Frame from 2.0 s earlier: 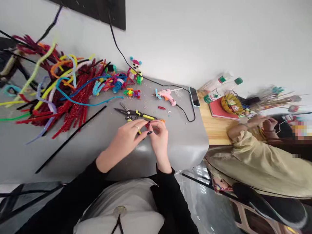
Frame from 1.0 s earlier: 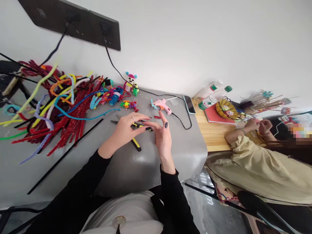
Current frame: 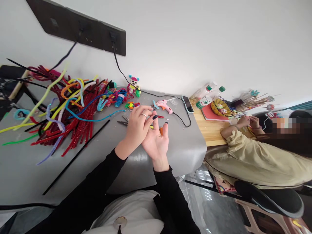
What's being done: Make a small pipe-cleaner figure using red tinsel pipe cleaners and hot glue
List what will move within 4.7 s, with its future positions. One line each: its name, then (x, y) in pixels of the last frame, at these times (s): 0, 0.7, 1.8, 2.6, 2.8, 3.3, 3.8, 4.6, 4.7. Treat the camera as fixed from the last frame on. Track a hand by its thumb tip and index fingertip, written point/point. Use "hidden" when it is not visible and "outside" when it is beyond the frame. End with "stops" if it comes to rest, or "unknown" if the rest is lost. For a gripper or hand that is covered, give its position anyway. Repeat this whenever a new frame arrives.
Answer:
left hand: (154, 114)/(153, 118) (140, 112)/(140, 121) (153, 123)/(157, 126) (148, 122)/(153, 125) (151, 124)/(156, 125) (151, 126)/(155, 128) (147, 130)/(149, 134) (151, 128)/(156, 131) (151, 128)/(156, 131)
right hand: (166, 120)/(151, 112) (163, 119)/(148, 111) (156, 122)/(144, 120) (156, 122)/(147, 112) (155, 124)/(147, 114) (154, 127)/(147, 112) (149, 130)/(145, 115) (154, 128)/(146, 113) (152, 128)/(146, 113)

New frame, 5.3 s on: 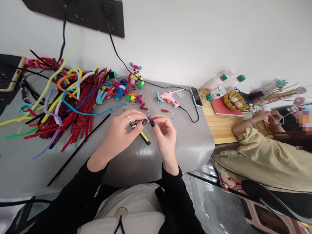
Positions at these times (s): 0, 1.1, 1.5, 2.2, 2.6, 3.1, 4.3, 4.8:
left hand: (144, 120)/(147, 124) (144, 123)/(149, 127) (145, 123)/(150, 125) (144, 131)/(152, 135) (146, 133)/(151, 137) (145, 133)/(151, 137) (146, 134)/(150, 139) (144, 132)/(150, 136)
right hand: (152, 121)/(153, 124) (150, 125)/(153, 131) (152, 126)/(154, 131) (154, 134)/(158, 138) (152, 136)/(157, 140) (150, 137)/(156, 139) (151, 137)/(156, 140) (152, 136)/(158, 140)

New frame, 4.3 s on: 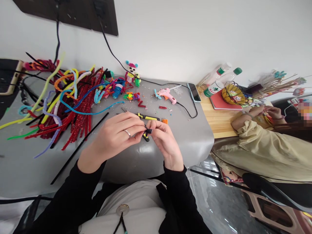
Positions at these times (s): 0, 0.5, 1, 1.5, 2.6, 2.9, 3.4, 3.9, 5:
pink hot glue gun: (165, 94) (165, 94) (165, 94) (165, 94) (165, 94) (165, 94) (165, 94) (165, 94) (169, 71)
bent red tinsel pipe-cleaner piece: (141, 104) (141, 104) (141, 104) (141, 104) (141, 104) (141, 104) (141, 104) (141, 104) (149, 79)
left hand: (143, 129)/(147, 133) (140, 127)/(146, 130) (141, 131)/(146, 134) (141, 127)/(146, 130) (142, 129)/(146, 132) (140, 129)/(148, 131) (143, 132)/(148, 136) (133, 112)/(128, 123) (150, 75)/(145, 79)
right hand: (148, 132)/(153, 135) (148, 131)/(155, 134) (149, 133)/(155, 134) (147, 132)/(154, 135) (147, 133)/(153, 136) (148, 132)/(154, 135) (148, 130)/(154, 135) (179, 105)/(177, 104) (158, 75)/(161, 85)

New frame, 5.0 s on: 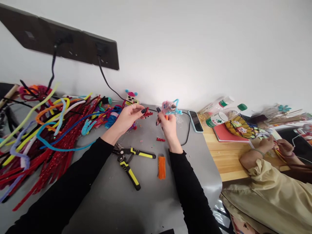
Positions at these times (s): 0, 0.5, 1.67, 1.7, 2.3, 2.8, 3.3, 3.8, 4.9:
pink hot glue gun: (169, 109) (164, 113) (159, 120) (158, 120) (155, 118) (165, 113) (165, 116) (158, 119) (161, 117)
bent red tinsel pipe-cleaner piece: (147, 113) (150, 120) (148, 121) (148, 121) (141, 118) (140, 112) (147, 122) (148, 123) (148, 120)
left hand: (147, 111)/(143, 110) (144, 117)/(146, 121) (144, 120)/(145, 123) (144, 120)/(145, 124) (143, 117)/(144, 116) (144, 115)/(141, 112) (149, 123)/(148, 121) stops
right hand: (157, 109)/(160, 117) (151, 117)/(151, 120) (150, 121)/(151, 124) (150, 121)/(151, 124) (154, 120)/(155, 122) (163, 115)/(169, 116) (156, 116)/(163, 120) (150, 120)/(156, 123) (152, 117)/(154, 123)

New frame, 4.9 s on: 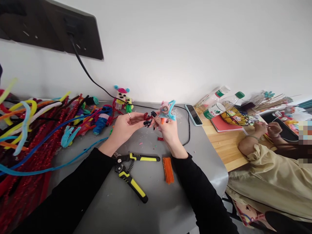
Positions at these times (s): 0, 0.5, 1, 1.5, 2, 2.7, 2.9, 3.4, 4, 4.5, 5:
bent red tinsel pipe-cleaner piece: (147, 118) (143, 114) (140, 113) (141, 115) stops
left hand: (150, 122)/(146, 117) (143, 117)/(142, 115) (138, 116)/(139, 113) (140, 117)/(141, 115) stops
right hand: (151, 114)/(154, 121) (159, 113)/(164, 117) (166, 114)/(170, 110) (165, 116)/(170, 116) (166, 117)/(170, 117) (166, 117)/(171, 118) (166, 117)/(172, 117) (167, 117)/(173, 117) (169, 117)/(176, 117) (171, 116)/(176, 117) (172, 117)/(177, 117)

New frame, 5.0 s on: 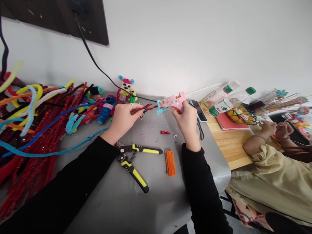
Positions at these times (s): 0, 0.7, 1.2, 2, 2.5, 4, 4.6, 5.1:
pink hot glue gun: (173, 102) (163, 115) stops
bent red tinsel pipe-cleaner piece: (147, 107) (146, 104) (152, 112) (152, 114) stops
left hand: (143, 110)/(145, 110) (141, 107)/(144, 105) (147, 112)/(150, 112) (148, 112)/(152, 113) (151, 116)/(153, 113) (150, 114)/(151, 116) stops
right hand: (176, 111)/(182, 111) (161, 121)/(170, 116) (152, 116)/(154, 111) (153, 120)/(152, 115) (154, 117)/(155, 116) (153, 116)/(152, 117) (154, 115)/(154, 117) (155, 115)/(155, 119)

